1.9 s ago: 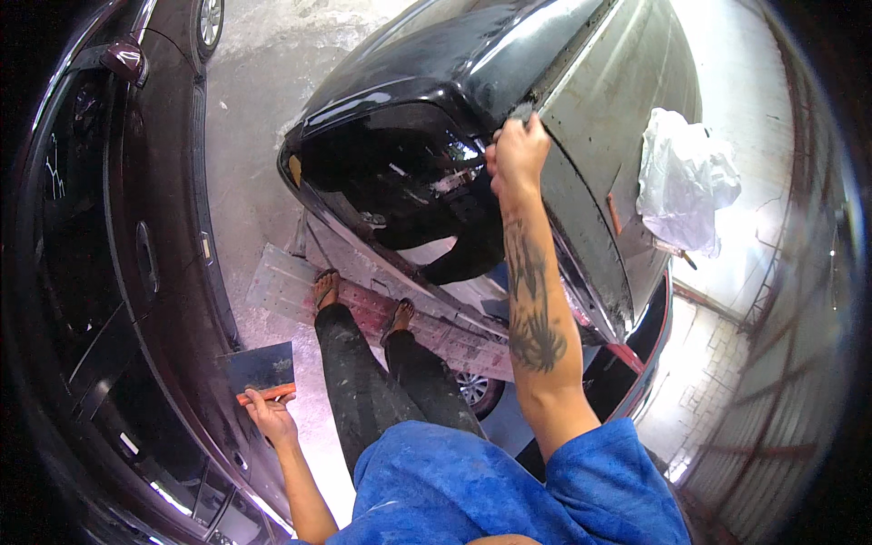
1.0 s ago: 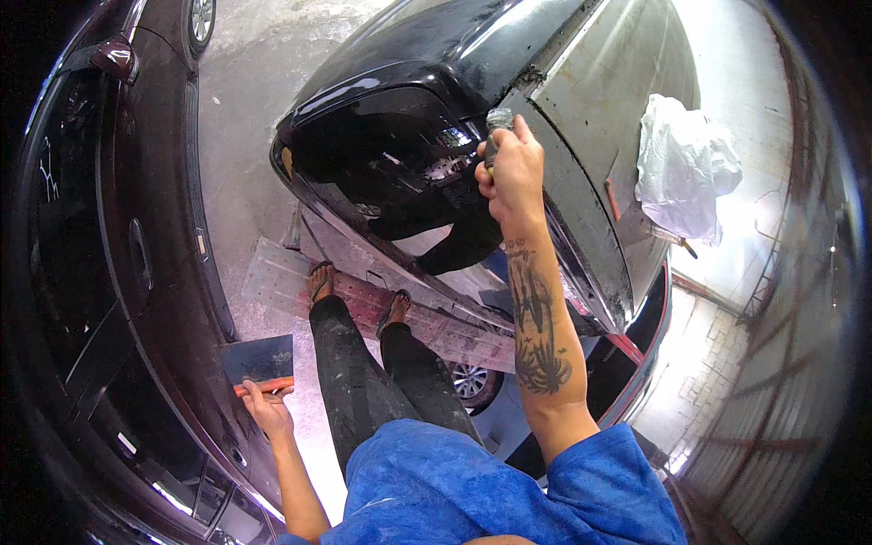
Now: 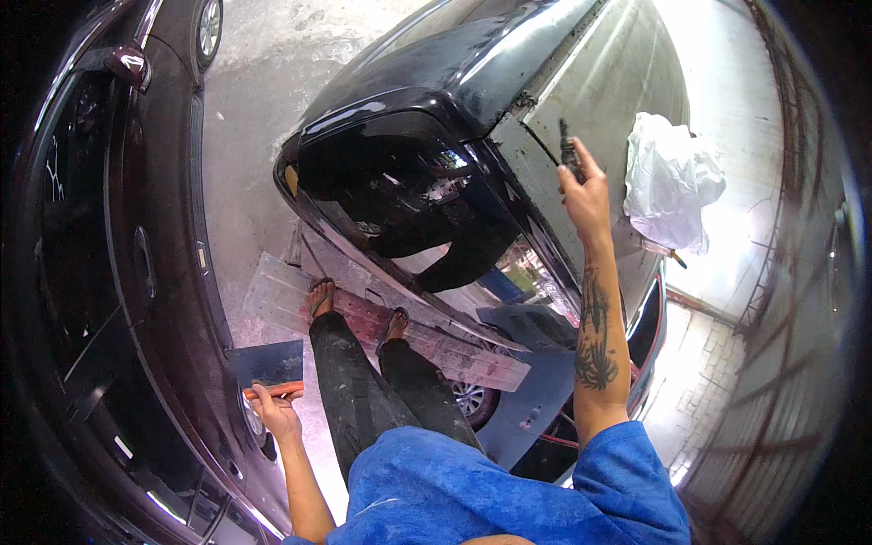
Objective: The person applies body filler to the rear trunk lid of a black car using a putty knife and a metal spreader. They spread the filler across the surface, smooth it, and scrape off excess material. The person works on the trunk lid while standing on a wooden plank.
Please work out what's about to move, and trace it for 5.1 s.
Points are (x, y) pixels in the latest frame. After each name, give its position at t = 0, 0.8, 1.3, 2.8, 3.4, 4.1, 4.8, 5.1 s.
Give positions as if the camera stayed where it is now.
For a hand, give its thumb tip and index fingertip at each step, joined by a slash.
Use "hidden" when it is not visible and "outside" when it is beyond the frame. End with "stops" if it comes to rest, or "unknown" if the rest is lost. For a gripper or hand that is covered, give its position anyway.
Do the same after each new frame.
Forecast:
wide metal spreader with orange grip: (267, 369) (266, 368) (267, 367) (450, 146) (463, 108) (474, 77) (485, 115) (462, 83)
narrow dark-handled putty knife: (570, 153) (539, 144) (523, 136) (599, 265) (591, 342) (589, 353) stops
left hand: (253, 387)/(256, 381) (250, 384)/(254, 377) (250, 382)/(255, 378) (440, 124)/(435, 116) (540, 142)/(530, 131) (481, 71)/(473, 53) (514, 92)/(500, 74) (495, 63)/(481, 46)
right hand: (562, 163)/(574, 135) (557, 167)/(543, 140) (550, 157)/(529, 132) (591, 273)/(606, 251) (583, 349)/(596, 333) (583, 359)/(592, 345) (575, 356)/(584, 342) (577, 355)/(587, 341)

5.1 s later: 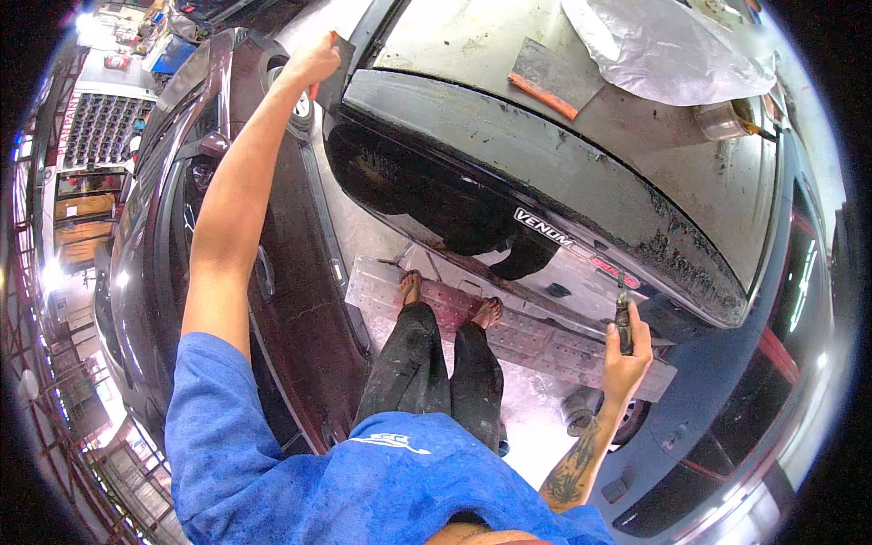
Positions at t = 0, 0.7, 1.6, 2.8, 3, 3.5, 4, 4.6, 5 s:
wide metal spreader with orange grip: (332, 75) hidden hidden (371, 123) (368, 127) (352, 139) (353, 137) (344, 147) (331, 148)
narrow dark-handled putty knife: (624, 322) (627, 316) (590, 178) (522, 117) (454, 89) (485, 99) (484, 97) (445, 80) (442, 77)
left hand: (336, 47)/(330, 43) (443, 91)/(442, 86) (487, 101)/(485, 97) (348, 102)/(355, 105) (338, 108)/(348, 112) (330, 121)/(338, 129) (331, 118)/(339, 126) (319, 129)/(330, 129) (312, 131)/(319, 138)
right hand: (614, 327)/(631, 304) (618, 324)/(634, 301) (592, 196)/(592, 163) (525, 130)/(508, 107) (480, 107)/(463, 87) (488, 106)/(470, 88) (487, 105)/(470, 88) (459, 90)/(441, 73) (443, 84)/(426, 70)

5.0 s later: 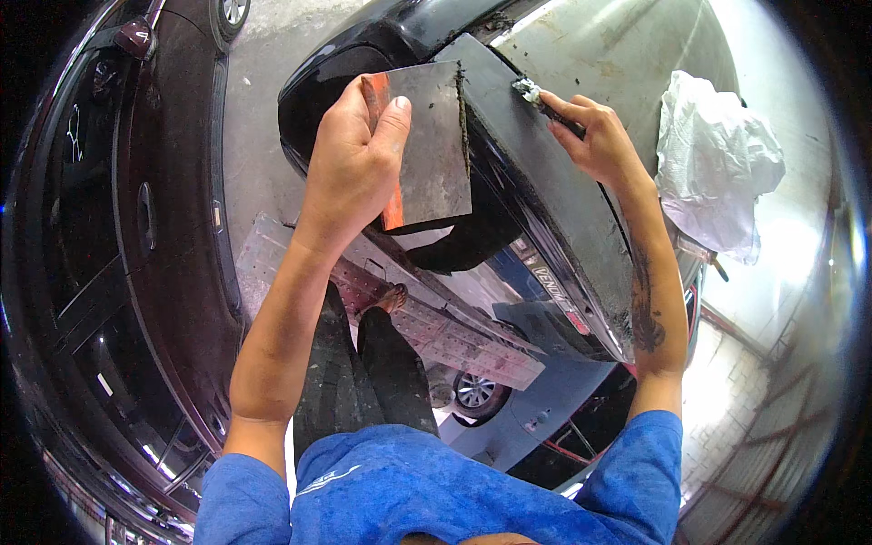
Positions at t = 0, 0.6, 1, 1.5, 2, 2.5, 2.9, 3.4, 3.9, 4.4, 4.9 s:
wide metal spreader with orange grip: (425, 144) (415, 151) (415, 160) (404, 170) (403, 165) (476, 187) (510, 223) (504, 224) (512, 176) (522, 205) (513, 234)
narrow dark-handled putty knife: (548, 108) (533, 95) (522, 87) (525, 90) (567, 157) (602, 218) (601, 227) (611, 247) (618, 261) (614, 253) (625, 274)
left hand: (406, 98)/(402, 111) (389, 104)/(388, 118) (393, 115)/(396, 122) (385, 123)/(386, 134) (372, 122)/(374, 127) (462, 139)/(459, 138) (506, 181)/(501, 183) (495, 181)/(493, 177) (522, 137)/(513, 135) (530, 166)/(524, 154) (524, 199)/(519, 191)
right hand: (544, 116)/(532, 85) (532, 105)/(520, 76) (530, 108)/(517, 79) (524, 95)/(513, 68) (576, 181)/(572, 149) (598, 233)/(600, 204) (598, 237)/(598, 209) (611, 262)/(612, 239) (615, 269)/(618, 246) (618, 281)/(623, 259) (621, 281)/(623, 259)

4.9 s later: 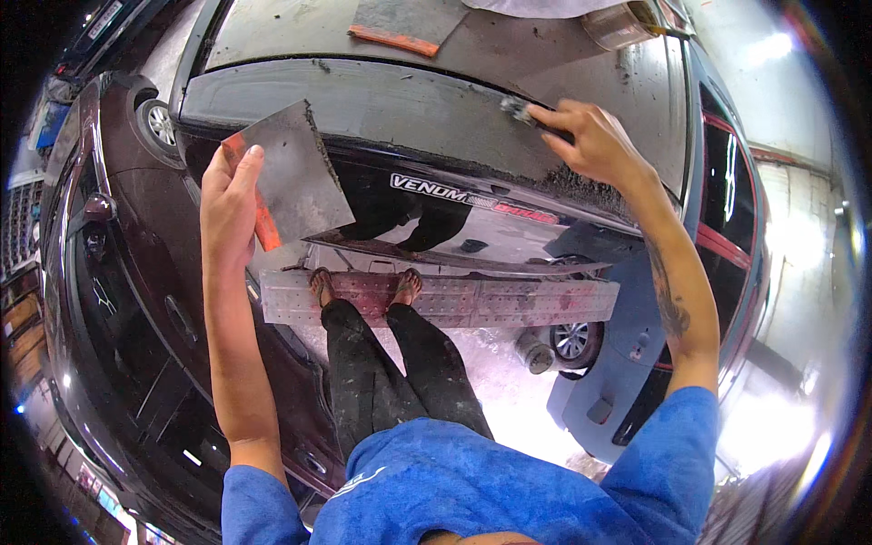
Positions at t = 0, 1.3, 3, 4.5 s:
wide metal spreader with orange grip: (290, 174) (326, 187) (465, 121) (456, 106)
narrow dark-handled putty knife: (535, 120) (547, 191) (583, 252) (588, 259)
left hand: (257, 145)/(265, 140) (289, 169)/(298, 163) (469, 147)/(472, 111) (472, 129)/(468, 94)
right hand: (536, 131)/(518, 104) (544, 206)/(549, 169) (581, 268)/(592, 239) (588, 274)/(596, 248)

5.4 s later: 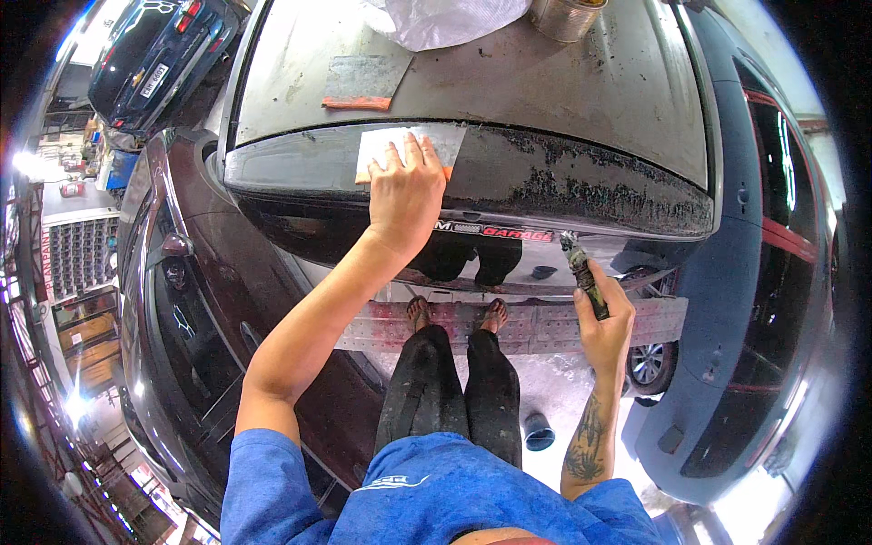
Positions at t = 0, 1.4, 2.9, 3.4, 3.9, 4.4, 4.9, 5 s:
wide metal spreader with orange grip: (410, 150) (319, 168) (331, 168) (333, 169) (345, 170) (402, 166) (335, 178) (334, 190)
narrow dark-handled putty knife: (583, 275) (471, 124) (412, 154) (418, 152) (428, 154) (570, 224) (650, 262) (658, 257)
left hand: (441, 171)/(418, 139) (309, 208)/(305, 176) (321, 214)/(312, 169) (322, 213)/(315, 169) (332, 209)/(325, 167) (382, 195)/(386, 159) (302, 191)/(300, 185) (303, 200)/(303, 198)
right hand: (581, 293)/(591, 264) (500, 127)/(493, 113) (454, 168)/(453, 144) (458, 169)/(458, 145) (470, 174)/(469, 149) (576, 244)/(593, 223) (642, 266)/(650, 251) (647, 271)/(660, 253)

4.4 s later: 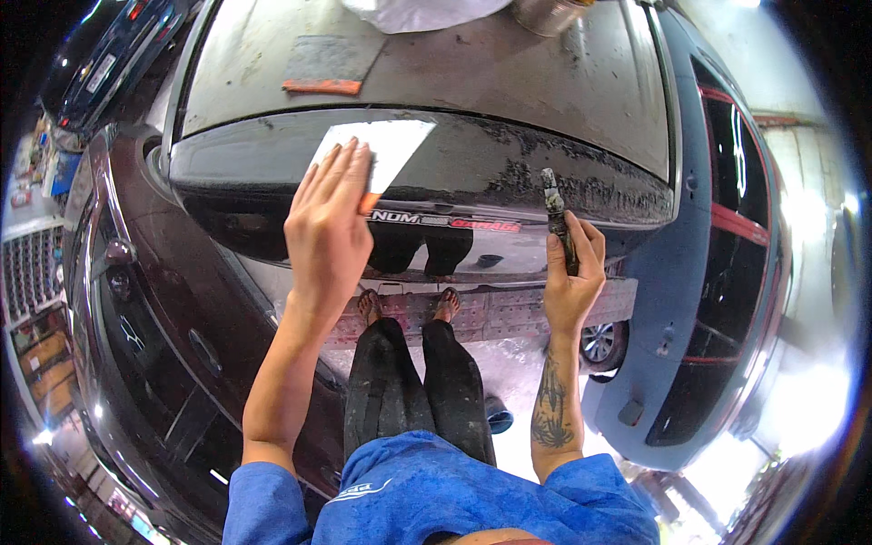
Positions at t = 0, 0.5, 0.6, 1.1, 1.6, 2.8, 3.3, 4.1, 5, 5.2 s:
wide metal spreader with orange grip: (379, 155) (301, 169) (298, 183) (334, 244) (306, 286) (333, 302) (360, 400) (606, 279) (648, 215) (643, 207)
narrow dark-handled putty knife: (557, 218) (620, 252) (626, 246) (634, 249) (632, 248) (628, 175) (476, 48) (512, 50) stops
left hand: (355, 187)/(362, 148) (266, 185)/(261, 178) (264, 195)/(263, 193) (300, 258)/(295, 255) (280, 315)/(276, 310) (317, 323)/(308, 323) (355, 419)/(345, 421) (585, 306)/(587, 305) (402, 422)/(399, 424) (420, 433)/(414, 432)
right hand: (553, 236)/(568, 215) (612, 255)/(619, 240) (616, 259)/(627, 242) (616, 258)/(622, 242) (611, 255)/(618, 239) (615, 187)/(616, 171) (485, 66)/(489, 38) (613, 296)/(600, 291) (653, 210)/(652, 199) (648, 206)/(645, 197)

